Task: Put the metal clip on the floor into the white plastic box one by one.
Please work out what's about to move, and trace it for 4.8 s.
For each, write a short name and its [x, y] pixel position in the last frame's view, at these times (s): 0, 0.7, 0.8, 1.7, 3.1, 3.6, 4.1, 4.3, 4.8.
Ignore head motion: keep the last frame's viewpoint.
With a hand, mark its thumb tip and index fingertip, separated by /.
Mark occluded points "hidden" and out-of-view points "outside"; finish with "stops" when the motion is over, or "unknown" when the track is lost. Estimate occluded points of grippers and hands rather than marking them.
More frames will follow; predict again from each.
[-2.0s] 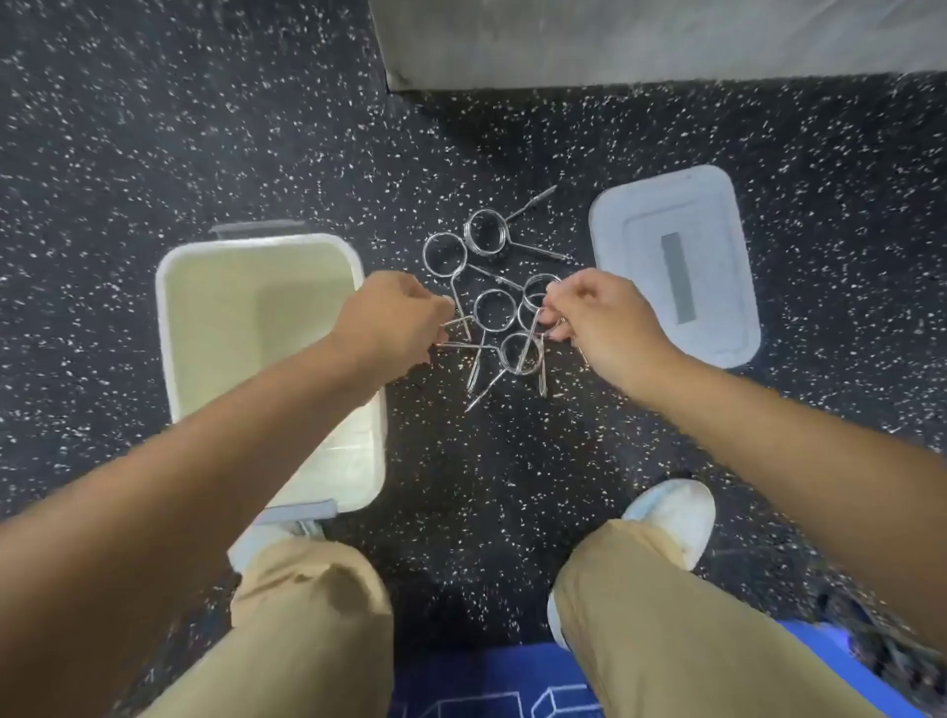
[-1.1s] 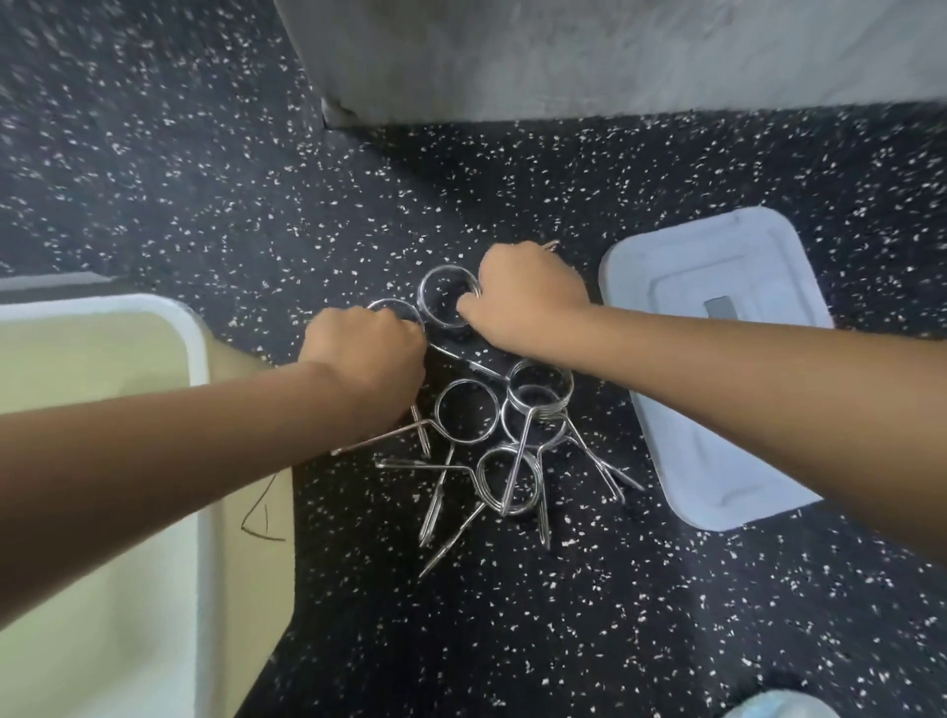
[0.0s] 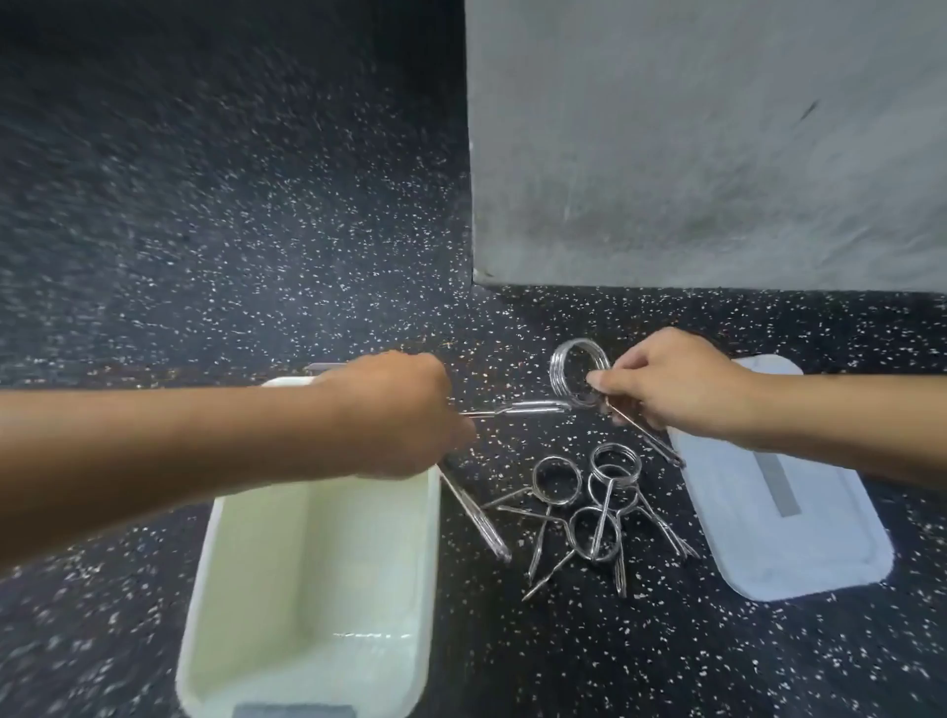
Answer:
metal spring clip: [462, 422] [351, 573] [362, 574] [367, 583] [351, 611] stops
metal spring clip: [589, 380] [398, 417] [380, 418] [329, 473] hidden hidden [360, 486] stops
metal spring clip: [549, 489] [549, 489] [549, 489] [549, 489] [549, 489] [549, 489] [555, 482] [554, 480] [534, 459]
left hand: [470, 412]/[414, 423] [344, 560]/[318, 581] [348, 569]/[337, 582] [363, 562]/[327, 604] [416, 609]/[321, 664] [550, 489]/[535, 502] [518, 482]/[554, 466] [527, 483]/[550, 477] [524, 464]/[537, 470]
right hand: [584, 370]/[602, 414] [397, 411]/[417, 459] [376, 415]/[392, 460] [333, 469]/[353, 486] [618, 471]/[642, 525] [696, 466]/[710, 489] [627, 461]/[630, 505] [618, 458]/[624, 498] [634, 489]/[634, 520]

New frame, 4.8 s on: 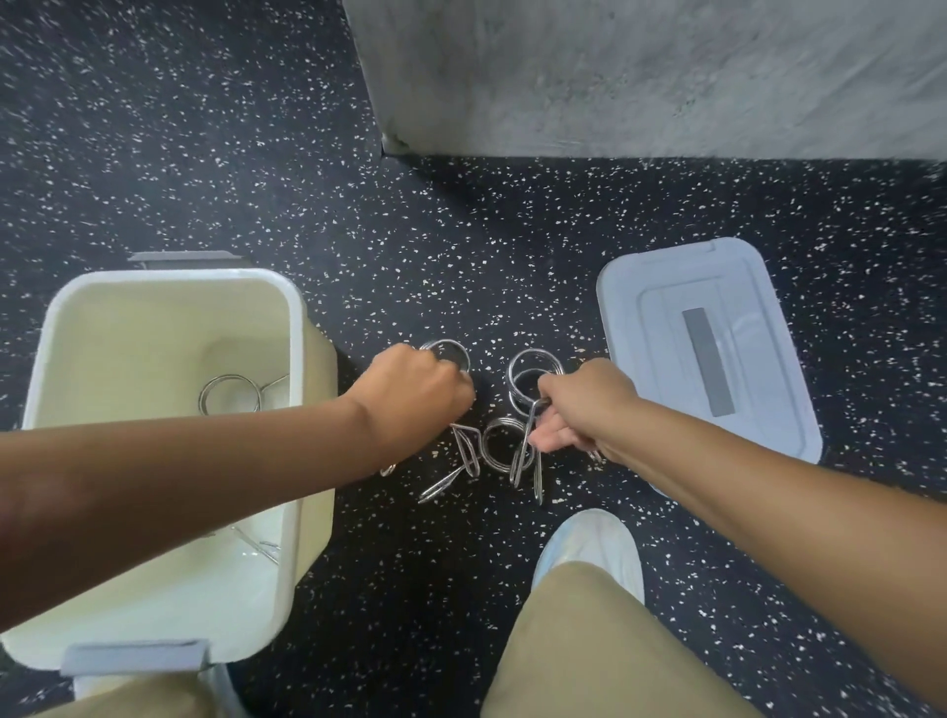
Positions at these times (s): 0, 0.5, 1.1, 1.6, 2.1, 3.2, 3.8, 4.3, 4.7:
metal spring clip: [444, 367] [414, 355] [366, 390] [154, 436] [223, 500] [217, 505] stops
metal spring clip: [536, 382] [552, 361] [603, 331] [501, 387] [430, 398] [118, 381] [217, 406] [241, 400] [239, 396]
left hand: [426, 374]/[446, 380] [393, 368]/[412, 380] [372, 387]/[348, 399] [156, 431]/[132, 450] [212, 491]/[202, 497] outside [85, 525]/[84, 532] [134, 497]/[117, 509] [199, 449]/[180, 452]
right hand: [552, 396]/[554, 428] [564, 365]/[553, 406] [612, 340]/[628, 390] [505, 393]/[507, 396] [430, 394]/[448, 386] [136, 420]/[151, 421] [244, 419]/[265, 409] [292, 404]/[280, 414] [219, 358]/[215, 363]

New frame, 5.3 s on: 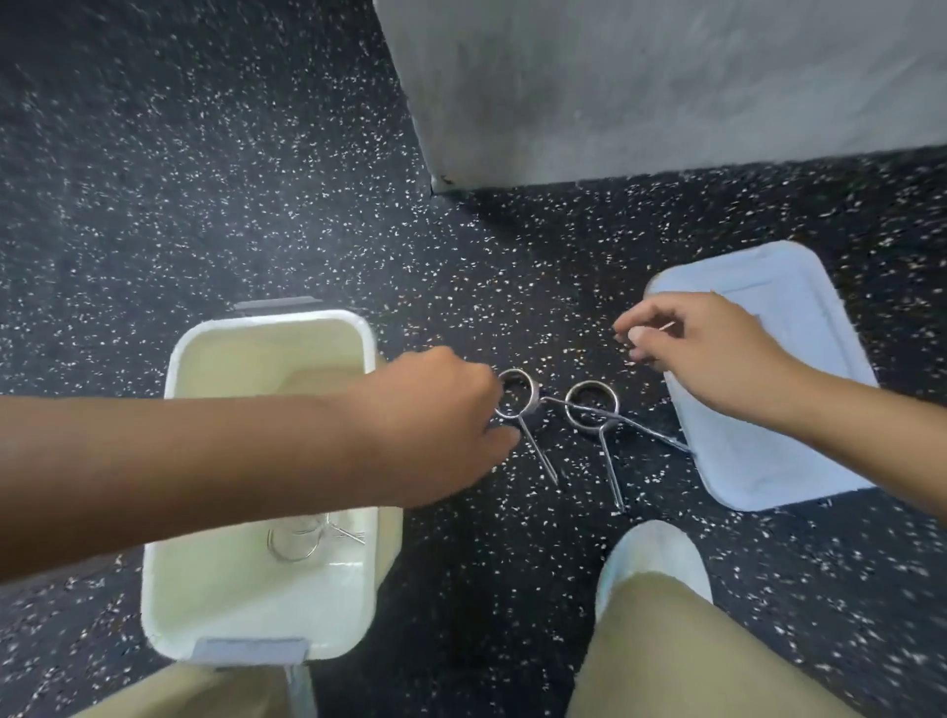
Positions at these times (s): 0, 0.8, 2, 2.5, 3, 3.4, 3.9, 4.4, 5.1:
metal spring clip: [519, 403] [525, 396] [313, 380] [236, 470] [299, 497] [317, 508] [292, 495] stops
metal spring clip: [598, 416] [594, 413] [533, 386] [501, 397] [493, 402] [481, 400] [378, 319] [207, 408] [304, 420]
left hand: [516, 416]/[466, 428] [517, 405]/[513, 403] [330, 419]/[304, 426] [253, 502]/[220, 480] [293, 516]/[275, 522] [303, 530]/[308, 502] [225, 587]/[232, 562] [121, 573]/[132, 564] [148, 576]/[158, 581]
right hand: [633, 331]/[615, 336] [595, 421]/[589, 428] [535, 385]/[527, 407] [501, 396]/[499, 418] [493, 400]/[492, 424] [479, 399]/[478, 421] [366, 339]/[393, 338] [228, 412]/[213, 418] [313, 406]/[318, 417]

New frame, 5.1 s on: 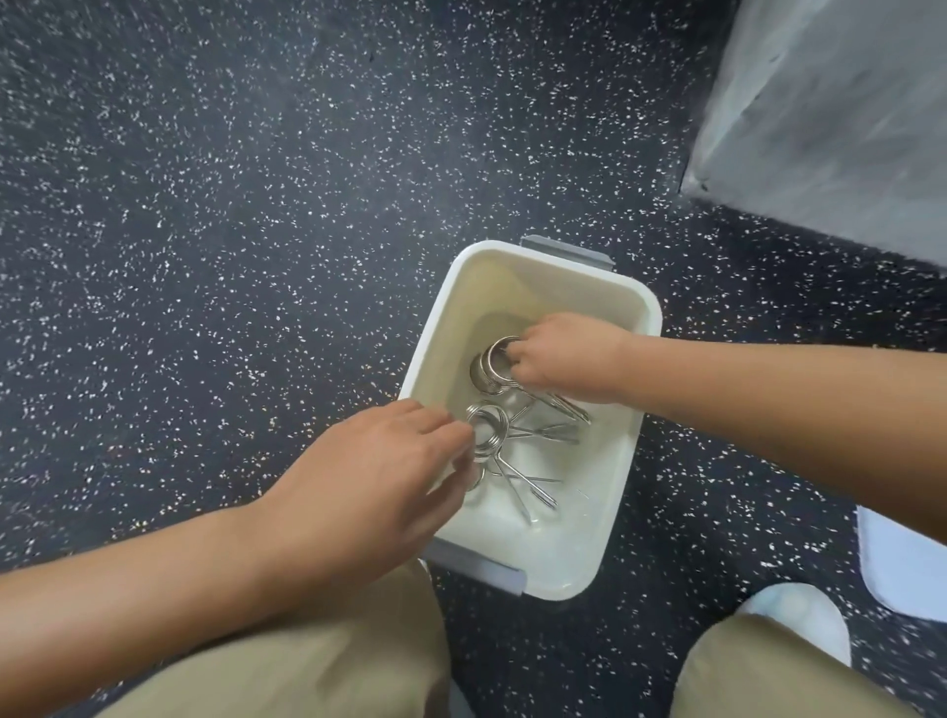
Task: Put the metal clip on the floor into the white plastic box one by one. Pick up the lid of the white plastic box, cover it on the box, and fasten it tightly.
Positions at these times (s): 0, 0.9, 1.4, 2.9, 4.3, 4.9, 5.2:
metal spring clip: [516, 366] [509, 341] [509, 341] [509, 341] hidden hidden hidden
white plastic lid with grey handle: [907, 555] [907, 555] outside [847, 460] [521, 414] stops
left hand: [479, 468]/[463, 473] [731, 492]/[685, 496] [820, 538]/[755, 531] [549, 432]/[531, 439] [426, 563]/[416, 419] [404, 543]/[493, 449] [420, 572]/[489, 454]
right hand: [543, 358]/[533, 368] [876, 442]/[874, 426] outside [694, 398]/[763, 444] [537, 385]/[535, 403] [558, 302]/[575, 285] [567, 295]/[576, 261]

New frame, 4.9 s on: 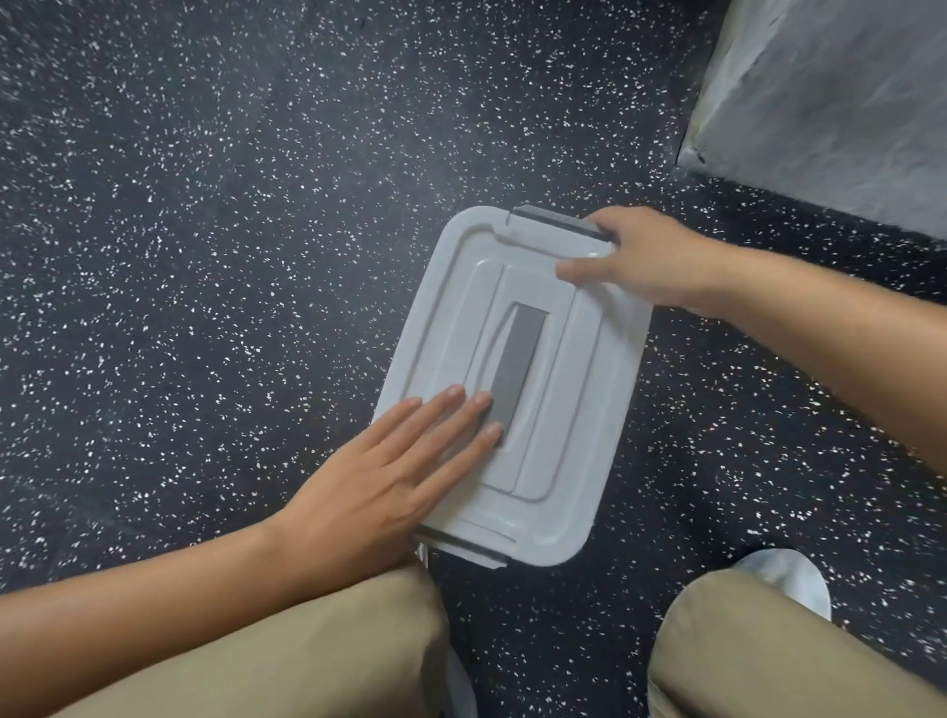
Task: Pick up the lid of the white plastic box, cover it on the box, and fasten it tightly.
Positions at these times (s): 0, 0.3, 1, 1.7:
white plastic lid with grey handle: [512, 379] [514, 377] [533, 369] [552, 349]
left hand: [397, 509]/[484, 418] [413, 536]/[480, 423] [536, 415]/[520, 381] [625, 325]/[591, 304]
right hand: [550, 273]/[567, 256] [559, 265]/[568, 232] [625, 277]/[643, 238] [716, 291]/[696, 286]

